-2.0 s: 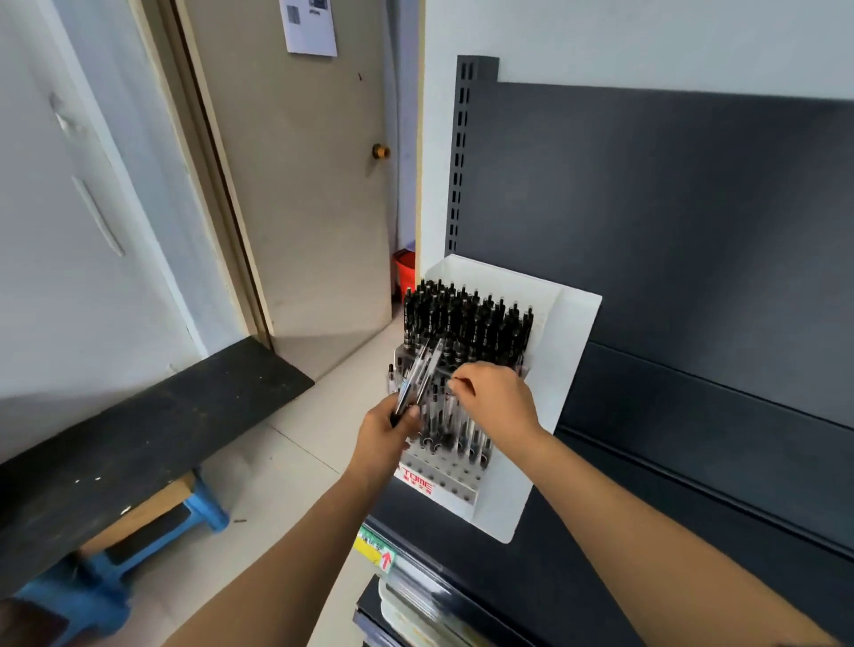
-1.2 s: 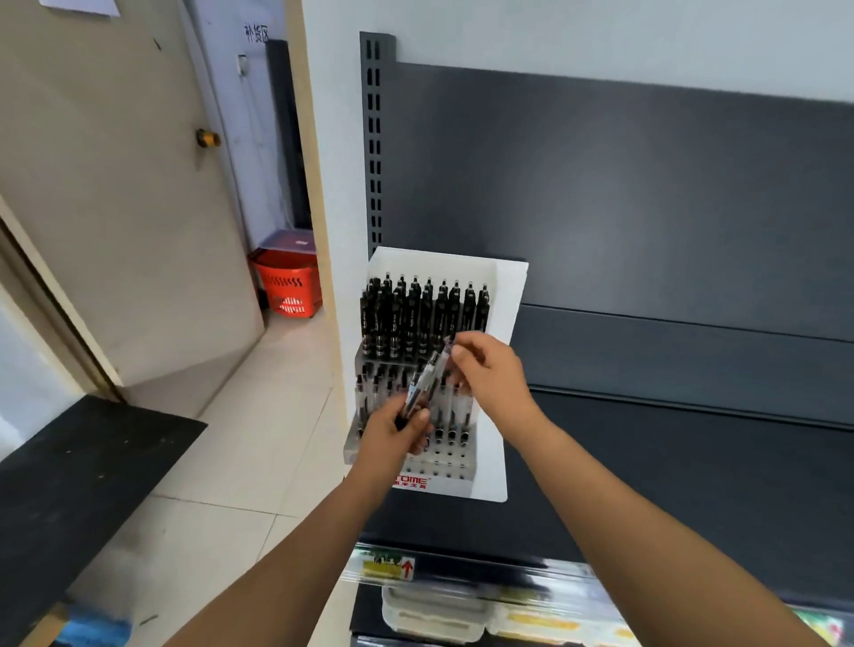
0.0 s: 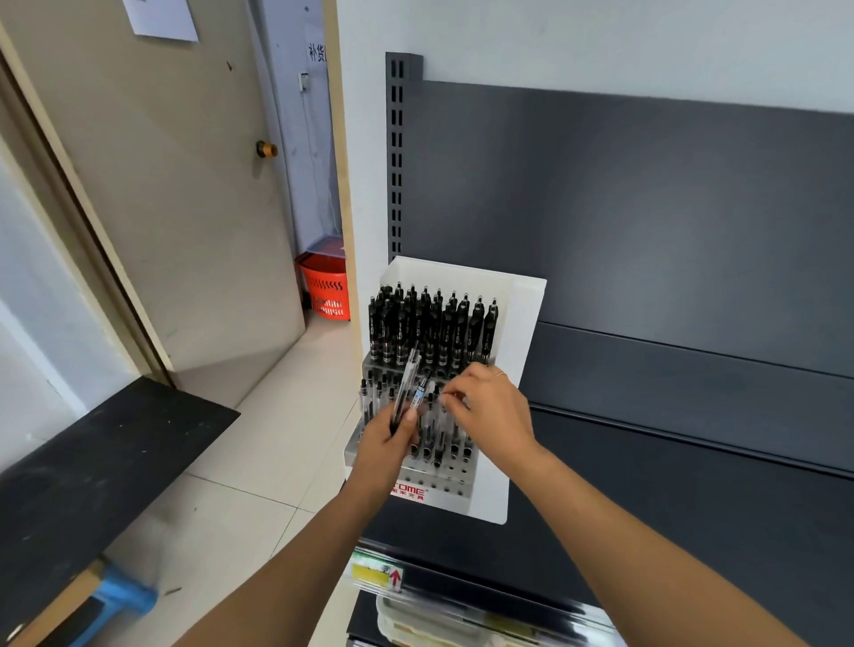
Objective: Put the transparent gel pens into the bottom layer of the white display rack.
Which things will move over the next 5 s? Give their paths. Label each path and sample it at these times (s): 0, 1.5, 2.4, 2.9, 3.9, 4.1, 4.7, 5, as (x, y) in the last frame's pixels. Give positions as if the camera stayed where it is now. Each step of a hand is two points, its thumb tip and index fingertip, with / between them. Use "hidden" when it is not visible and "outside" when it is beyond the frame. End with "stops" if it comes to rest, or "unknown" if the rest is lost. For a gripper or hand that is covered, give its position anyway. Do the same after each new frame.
first bunch of transparent gel pens: (406, 391) (454, 393) (439, 398) (439, 403) hidden hidden hidden hidden
transparent gel pen: hidden (477, 406) (467, 426) hidden hidden hidden hidden hidden
left hand: (413, 407)/(428, 412) (455, 412)/(466, 410) (420, 416)/(429, 426) (426, 415)/(430, 418) (461, 412)/(456, 394) (454, 412)/(455, 384) (557, 428)/(560, 415) (819, 518)/(821, 505)
right hand: (442, 386)/(440, 385) (488, 367)/(484, 376) (461, 385)/(469, 394) (455, 388)/(457, 387) (465, 393)/(487, 407) (463, 395)/(485, 416) (577, 421)/(578, 419) outside

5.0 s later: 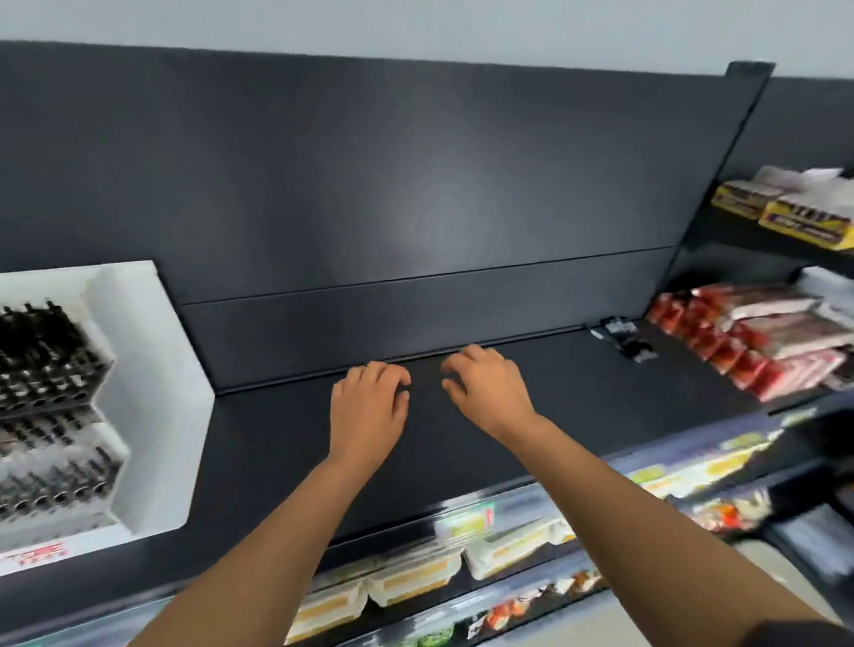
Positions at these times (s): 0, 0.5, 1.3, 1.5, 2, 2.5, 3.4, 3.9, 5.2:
second bunch of transparent gel pens: (618, 337) (618, 337) (629, 336) (598, 336) (574, 349) (549, 332) (364, 559) outside (25, 452)
transparent gel pen: hidden hidden hidden hidden (608, 334) (586, 321) (424, 507) (115, 581) (78, 460)
left hand: (402, 389)/(406, 379) (586, 360)/(590, 348) (648, 343)/(637, 337) (625, 343)/(612, 341) (581, 349)/(573, 339) (576, 319)/(579, 321) (410, 547)/(413, 538) outside (23, 457)/(26, 450)
right hand: (446, 375)/(443, 362) (631, 363)/(626, 357) (656, 331)/(646, 328) (636, 333)/(633, 331) (618, 336)/(616, 339) (578, 321)/(589, 322) (420, 451)/(417, 456) (122, 502)/(112, 518) (66, 428)/(65, 427)

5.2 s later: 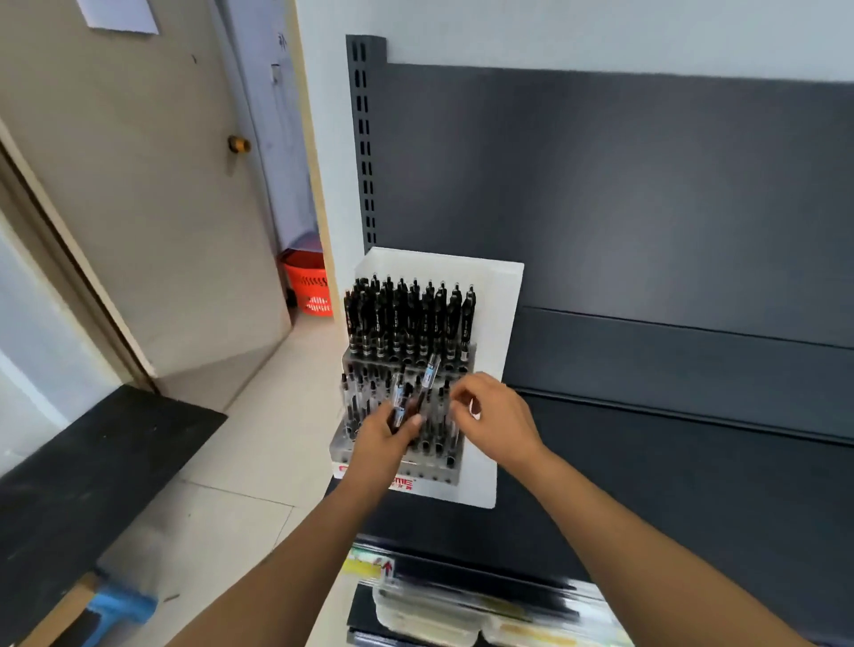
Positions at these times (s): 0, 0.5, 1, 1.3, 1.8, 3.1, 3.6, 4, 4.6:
second bunch of transparent gel pens: (404, 402) (408, 413) (400, 409) (383, 406) (397, 411) (369, 410) (385, 415) (397, 417) (367, 413)
transparent gel pen: hidden (431, 403) (446, 409) (442, 423) hidden hidden hidden hidden hidden
left hand: (424, 412)/(422, 405) (422, 434)/(422, 428) (413, 417)/(419, 409) (400, 411)/(386, 390) (412, 424)/(419, 428) (379, 414)/(386, 409) (396, 421)/(400, 406) (420, 424)/(417, 409) (381, 422)/(389, 421)
right hand: (453, 399)/(448, 397) (447, 378)/(442, 371) (464, 369)/(457, 376) (440, 386)/(440, 388) (447, 377)/(441, 378) (424, 388)/(427, 387) (430, 379)/(428, 386) (417, 399)/(421, 406) (431, 373)/(428, 380)

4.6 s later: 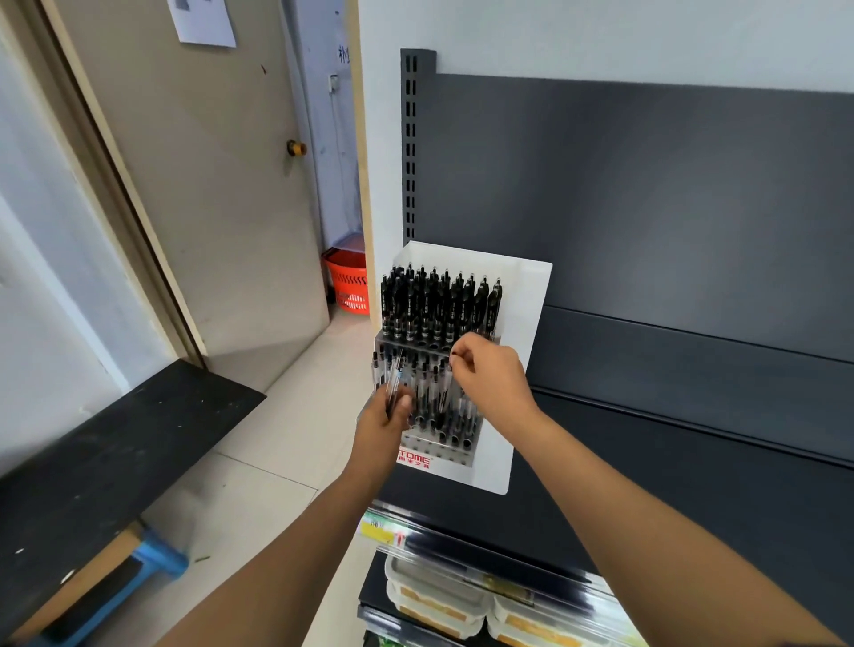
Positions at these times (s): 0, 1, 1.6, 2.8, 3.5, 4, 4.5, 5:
left hand: (407, 394)/(414, 395) (392, 375)/(400, 392) (410, 393)/(410, 390) (396, 379)/(406, 378) (687, 467)/(691, 460) outside outside outside
right hand: (455, 352)/(452, 359) (434, 373)/(435, 370) (414, 352)/(416, 359) (419, 370)/(424, 365) (754, 494)/(750, 483) outside outside outside

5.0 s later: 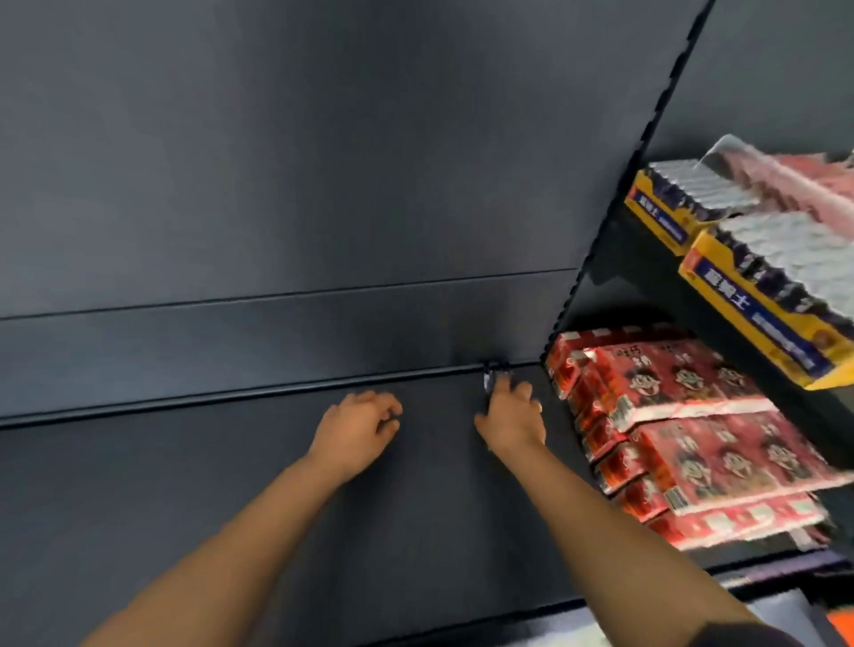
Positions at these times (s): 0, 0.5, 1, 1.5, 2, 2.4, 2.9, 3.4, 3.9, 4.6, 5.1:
third bunch of transparent gel pens: (495, 383) (426, 386) outside outside outside outside outside outside outside outside outside
left hand: (396, 414)/(400, 404) (366, 445)/(374, 438) outside outside outside outside outside outside outside outside outside
right hand: (479, 415)/(505, 374) (434, 406)/(426, 389) outside outside outside outside outside outside outside outside outside

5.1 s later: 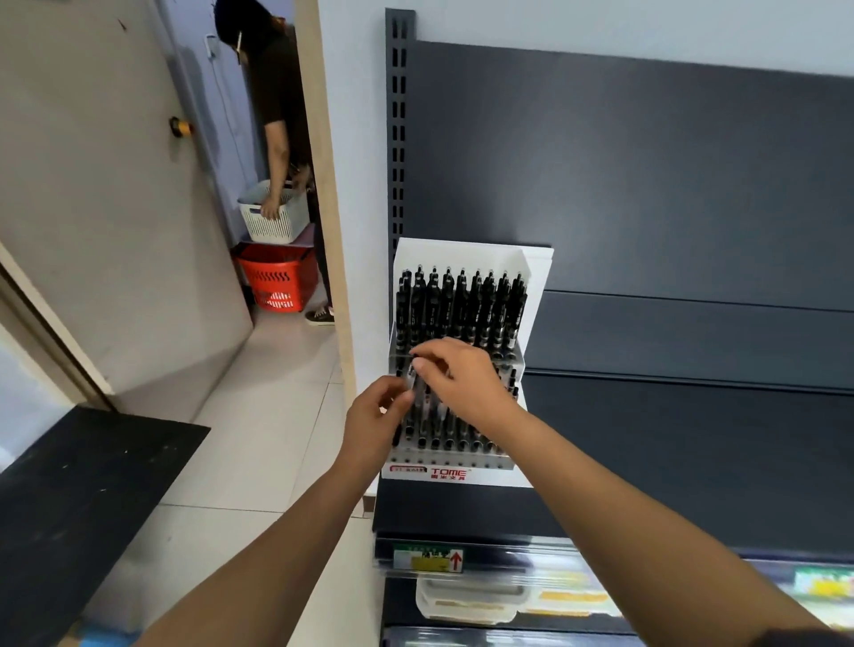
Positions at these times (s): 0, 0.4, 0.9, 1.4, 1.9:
right hand: (414, 358)/(409, 349) (422, 348)/(420, 349) (410, 382)/(405, 374) (411, 374)/(414, 366) (468, 370)/(475, 371)

